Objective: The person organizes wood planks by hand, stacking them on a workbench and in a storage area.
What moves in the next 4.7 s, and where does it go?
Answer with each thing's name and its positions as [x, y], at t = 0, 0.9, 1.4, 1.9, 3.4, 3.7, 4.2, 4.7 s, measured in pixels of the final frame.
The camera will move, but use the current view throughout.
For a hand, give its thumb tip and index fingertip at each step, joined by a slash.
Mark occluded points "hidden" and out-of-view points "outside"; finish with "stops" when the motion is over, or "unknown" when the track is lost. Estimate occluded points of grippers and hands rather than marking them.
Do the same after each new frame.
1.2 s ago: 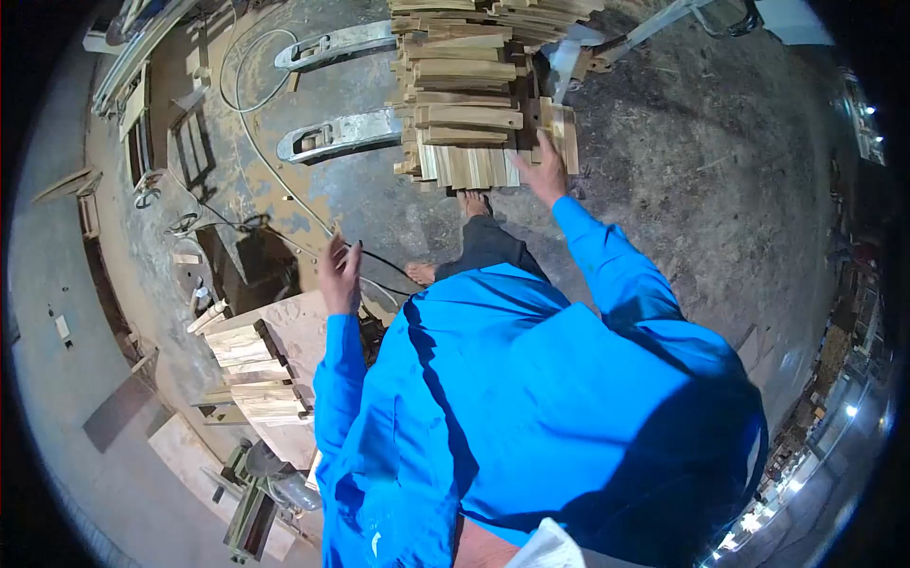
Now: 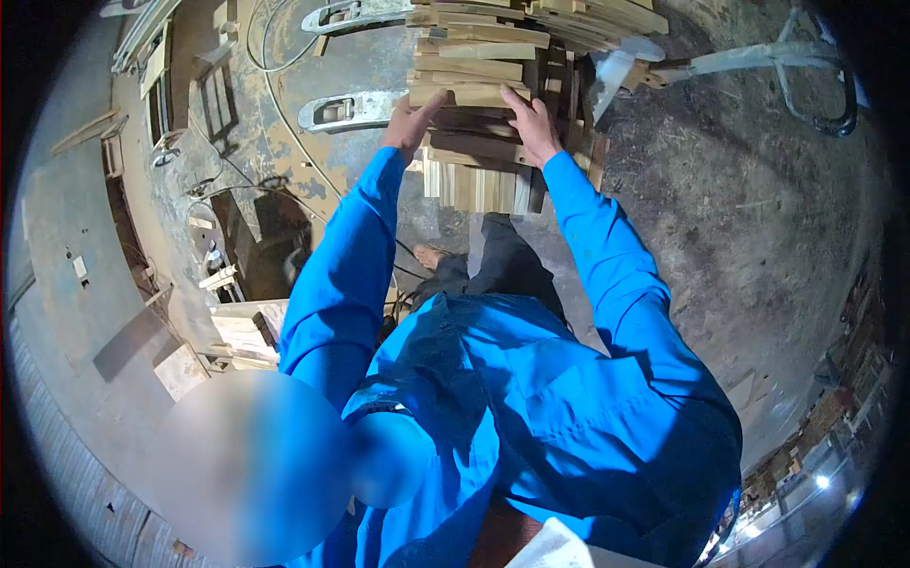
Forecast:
bundle of short wooden planks: [468, 97] [324, 301] [236, 332] [237, 322] stops
bundle of curved wooden planks: [471, 143] hidden hidden hidden [474, 180] [470, 163] stops
left hand: [445, 93]/[436, 92] [292, 338]/[278, 315] [283, 399]/[277, 408] [272, 388]/[272, 390] [441, 192]/[427, 185] [440, 171]/[426, 165] [450, 155]/[437, 150] [449, 161]/[438, 155]
right hand: [503, 89]/[510, 96] [338, 337]/[329, 306] [248, 369]/[237, 342] [265, 374]/[245, 358] [518, 196]/[520, 175] [511, 181]/[522, 161] [500, 167]/[517, 163] [490, 166]/[511, 167]

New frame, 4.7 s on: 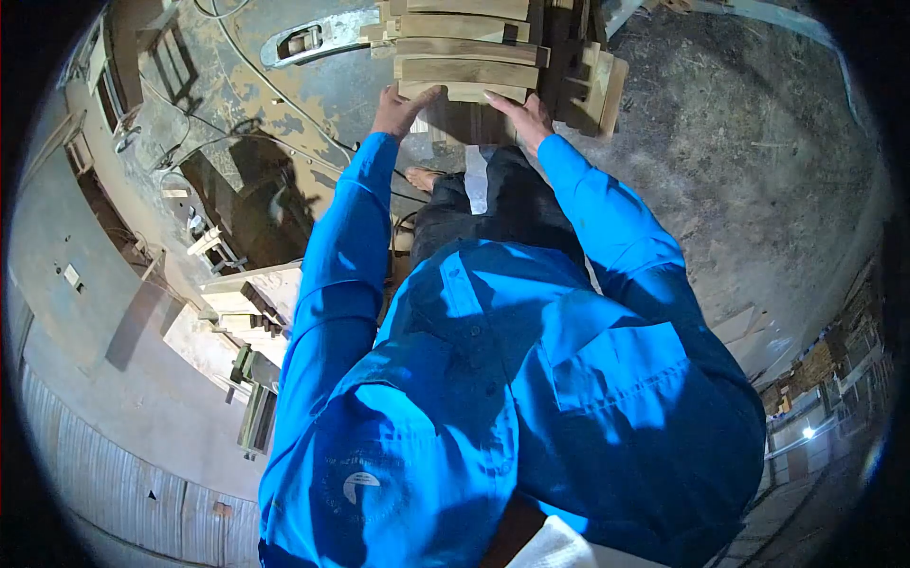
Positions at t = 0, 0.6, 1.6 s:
bundle of curved wooden planks: [462, 92] [450, 110] [321, 289]
left hand: [436, 93]/[423, 83] [425, 113]/[412, 108] [302, 321]/[273, 289]
right hand: [487, 97]/[512, 94] [476, 105]/[505, 102] [362, 286]/[341, 243]

